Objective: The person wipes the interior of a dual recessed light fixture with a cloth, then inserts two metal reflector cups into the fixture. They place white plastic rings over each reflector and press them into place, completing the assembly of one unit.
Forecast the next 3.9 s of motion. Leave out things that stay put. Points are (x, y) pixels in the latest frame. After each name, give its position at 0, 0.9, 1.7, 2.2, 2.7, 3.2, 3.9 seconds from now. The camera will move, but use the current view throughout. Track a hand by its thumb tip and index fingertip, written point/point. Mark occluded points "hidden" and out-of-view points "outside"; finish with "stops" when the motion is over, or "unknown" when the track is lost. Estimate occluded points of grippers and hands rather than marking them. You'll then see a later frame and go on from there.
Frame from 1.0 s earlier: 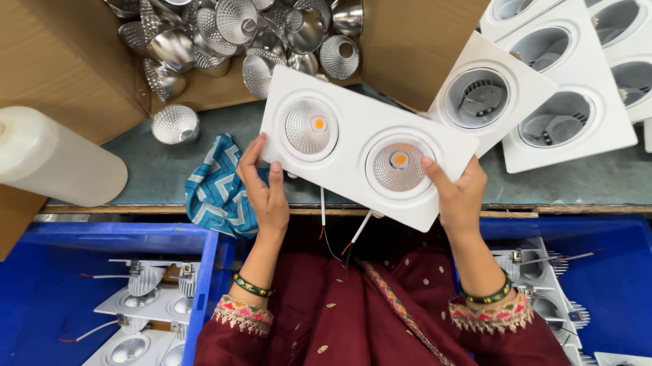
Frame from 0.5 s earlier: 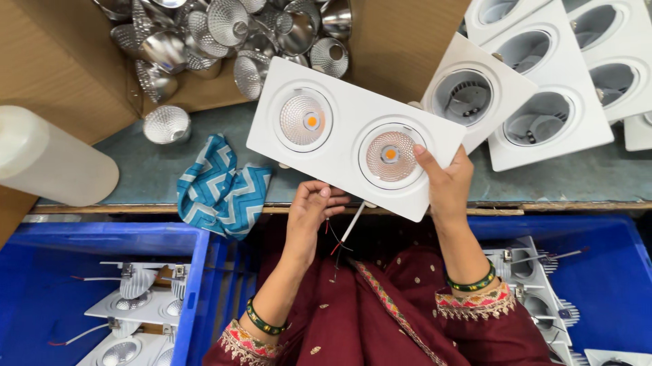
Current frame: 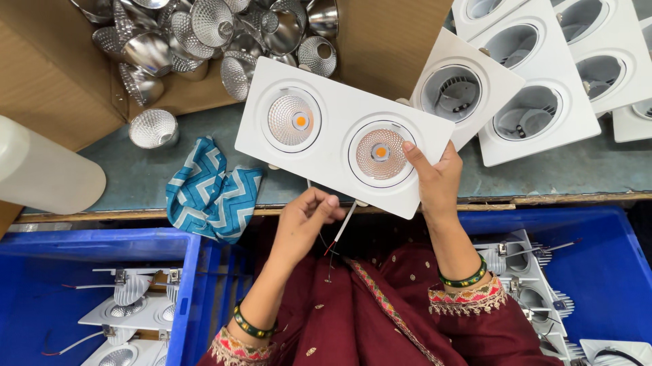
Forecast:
white dual recessed light fixture with reflectors: (341, 137) (341, 130) (343, 129) (343, 126) (341, 125) (342, 123) (336, 120)
left hand: (334, 196)/(337, 201) (389, 141)/(369, 91) (385, 146)/(376, 90) (392, 139)/(376, 87) (395, 122)/(379, 82) (389, 124)/(379, 81) (393, 116)/(371, 78)
right hand: (407, 144)/(413, 126) (390, 147)/(406, 115) (394, 150)/(414, 119) (389, 154)/(415, 117) (408, 143)/(425, 125) (406, 207)/(406, 164) (390, 172)/(380, 167)

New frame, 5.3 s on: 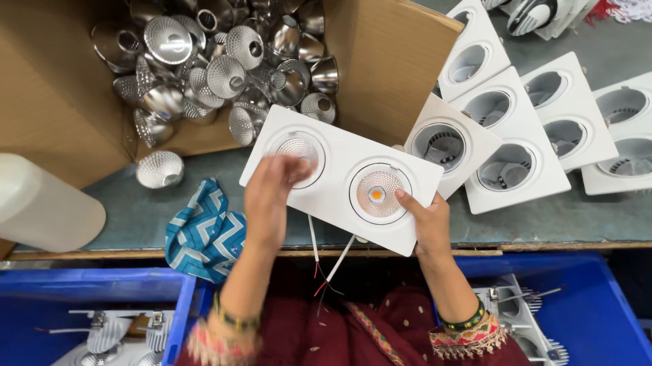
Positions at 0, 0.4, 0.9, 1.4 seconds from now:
white dual recessed light fixture with reflectors: (339, 178) (343, 182) (251, 190) outside
left hand: (275, 164)/(295, 163) (322, 207)/(325, 199) (178, 226)/(179, 200) outside
right hand: (399, 192)/(401, 178) (402, 200)/(405, 184) (394, 278)/(379, 224) (305, 235)/(300, 229)

